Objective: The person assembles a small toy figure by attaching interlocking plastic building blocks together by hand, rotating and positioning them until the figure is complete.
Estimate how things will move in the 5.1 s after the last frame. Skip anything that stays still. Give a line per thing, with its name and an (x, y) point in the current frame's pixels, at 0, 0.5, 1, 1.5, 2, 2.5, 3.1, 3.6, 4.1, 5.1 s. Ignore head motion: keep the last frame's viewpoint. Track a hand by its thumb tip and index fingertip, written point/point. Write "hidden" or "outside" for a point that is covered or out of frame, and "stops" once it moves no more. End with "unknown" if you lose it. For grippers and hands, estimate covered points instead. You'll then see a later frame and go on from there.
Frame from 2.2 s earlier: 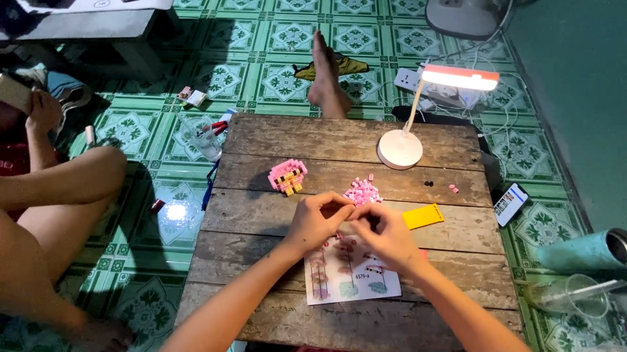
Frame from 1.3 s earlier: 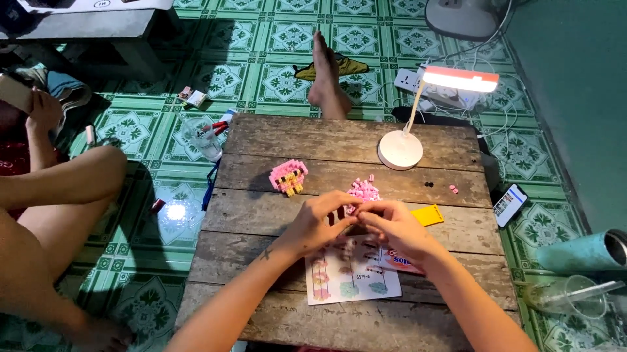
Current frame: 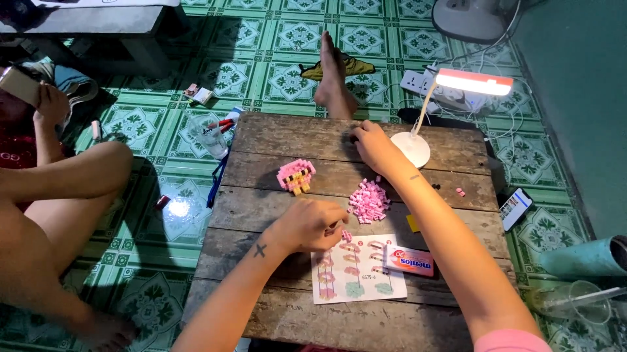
curved pink block strip: (344, 236) (337, 235) (341, 232) (337, 211) (351, 191) (343, 193) (345, 194) (348, 198) (345, 196) (348, 192)
left hand: (339, 229)/(336, 222) (333, 239)/(344, 219) (333, 233)/(343, 224) (348, 208)/(348, 201) (361, 192)/(363, 184) (355, 192)/(357, 184) (355, 195)/(359, 186) (358, 198)/(364, 191) (356, 197)/(363, 188) (352, 195)/(360, 182)
right hand: (357, 140)/(353, 136) (375, 154)/(353, 139) (360, 150)/(349, 139) (373, 186)/(373, 194) (377, 202)/(371, 197) (369, 206)/(372, 209) (379, 194)/(386, 204) (358, 222)/(358, 226) (367, 206)/(380, 210) (371, 206)/(380, 211)

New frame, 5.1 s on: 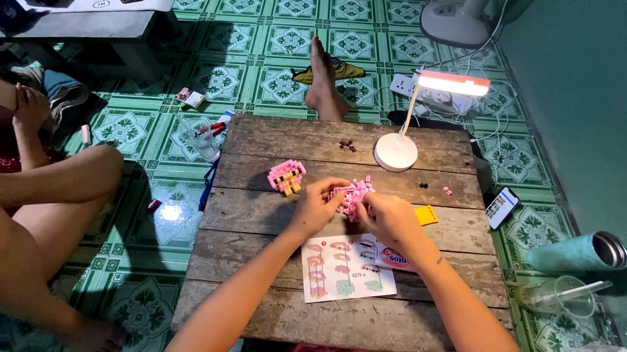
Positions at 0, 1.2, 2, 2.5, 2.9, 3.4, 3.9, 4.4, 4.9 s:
curved pink block strip: (337, 192) (335, 195) (335, 196) (347, 195) (350, 195) (352, 194) (355, 197) (352, 197) (338, 196)
left hand: (341, 195)/(349, 182) (340, 195)/(351, 187) (348, 197)/(350, 190) (350, 196)/(353, 187) (350, 198)/(356, 190) (350, 200)/(354, 191) (352, 201)/(356, 195) (353, 202)/(356, 192) (349, 197)/(352, 189)
right hand: (360, 206)/(369, 210) (355, 204)/(364, 205) (347, 213)/(348, 209) (358, 201)/(360, 199) (358, 199)/(361, 203) (362, 201)/(362, 203) (361, 202)/(364, 205) (361, 205)/(362, 207) (341, 232)/(344, 232)

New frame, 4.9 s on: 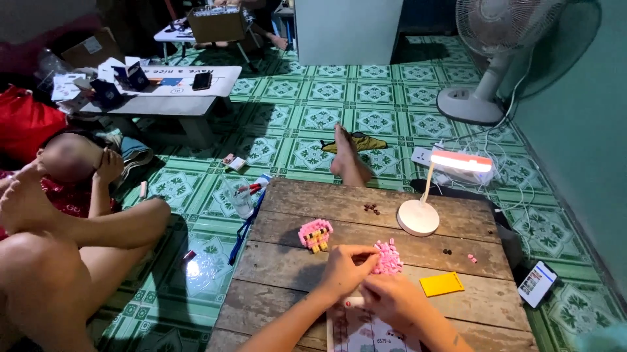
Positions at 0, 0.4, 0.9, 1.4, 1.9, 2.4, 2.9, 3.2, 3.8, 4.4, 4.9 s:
pink block figure with yellow face: (315, 235) (315, 235) (315, 235) (315, 235) (315, 235) (315, 235) (315, 235) (315, 235) (315, 235) (323, 227) (350, 246)
curved pink block strip: (363, 258) (362, 253) (363, 251) (369, 256) (378, 253) (373, 255) (378, 256) (380, 256) (380, 262) hidden hidden
left hand: (374, 260)/(377, 252) (369, 255)/(375, 244) (370, 255)/(373, 244) (375, 259)/(376, 254) (377, 260)/(381, 253) (371, 258)/(374, 248) (376, 262)/(379, 254) (376, 261)/(378, 257) (380, 270)/(383, 263) (337, 247)/(337, 222) (355, 245)/(357, 225)
right hand: (366, 295)/(369, 295) (384, 271)/(397, 279) (383, 298)/(389, 291) (385, 269)/(394, 265) (387, 262)/(386, 257) (396, 270)/(393, 259) (386, 264)/(383, 255) (390, 265)/(385, 257) (393, 267)/(387, 255) (391, 267)/(387, 257) (389, 262)/(387, 253)

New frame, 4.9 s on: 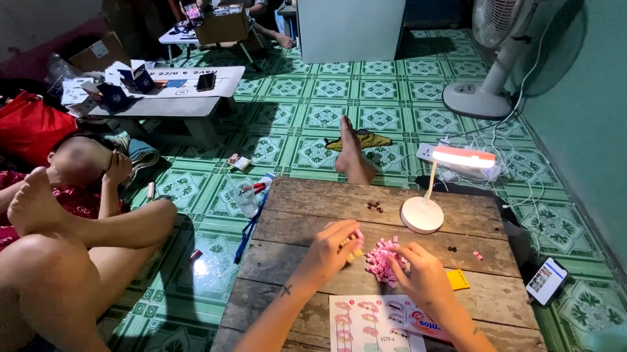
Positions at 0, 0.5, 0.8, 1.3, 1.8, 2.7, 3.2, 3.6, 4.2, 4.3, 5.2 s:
pink block figure with yellow face: (352, 244) (374, 260) (381, 259) (383, 262) (380, 273) (345, 253) (326, 242) stops
curved pink block strip: hidden hidden hidden hidden hidden (399, 257) (382, 257) (377, 257) (375, 255) (376, 254) (374, 259)
flat pink and yellow block panel: hidden hidden hidden hidden hidden (382, 268) (384, 272) (383, 271) (380, 269) (380, 269) (364, 271)
left hand: (357, 244)/(359, 223) (380, 263)/(381, 242) (377, 260)/(380, 238) (377, 263)/(383, 242) (374, 262)/(376, 250) (343, 233)/(345, 228) (386, 271)/(391, 249) (375, 263)/(387, 250) (375, 264)/(378, 250) (374, 261)/(382, 247) (369, 278)/(380, 252)
right hand: (392, 260)/(389, 252) (378, 280)/(380, 248) (379, 281)/(379, 251) (383, 276)/(380, 250) (387, 270)/(382, 255) (392, 264)/(389, 246) (383, 265)/(389, 250) (383, 263)/(387, 254) (380, 267)/(382, 264) (380, 265)/(382, 260) (374, 274)/(378, 273)

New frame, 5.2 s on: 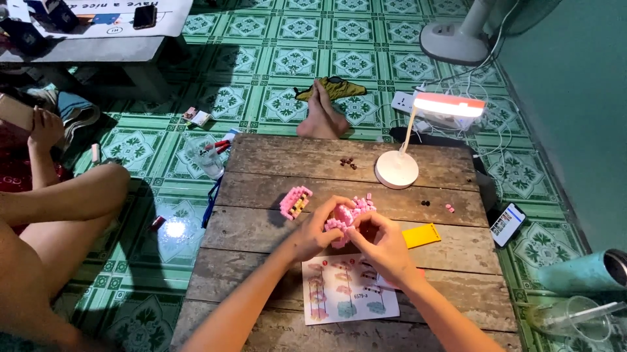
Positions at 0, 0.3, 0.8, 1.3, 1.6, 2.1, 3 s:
curved pink block strip: (346, 217) (354, 227) (362, 227) (355, 233) (365, 230) (346, 214) (350, 211)
flat pink and yellow block panel: (335, 230) (325, 221) (334, 242) (358, 301) (348, 297) stops
left hand: (341, 236)/(352, 209) (331, 205)/(340, 212) (337, 253)/(343, 251) (361, 313)/(359, 309) (366, 262)/(350, 267) (347, 221)/(350, 213) (344, 213)/(346, 208)
right hand: (345, 232)/(350, 231) (359, 225)/(363, 224) (361, 228)/(361, 219) (353, 243)/(348, 222) (353, 234)/(354, 228) (355, 222)/(355, 212) (356, 217)/(352, 204)

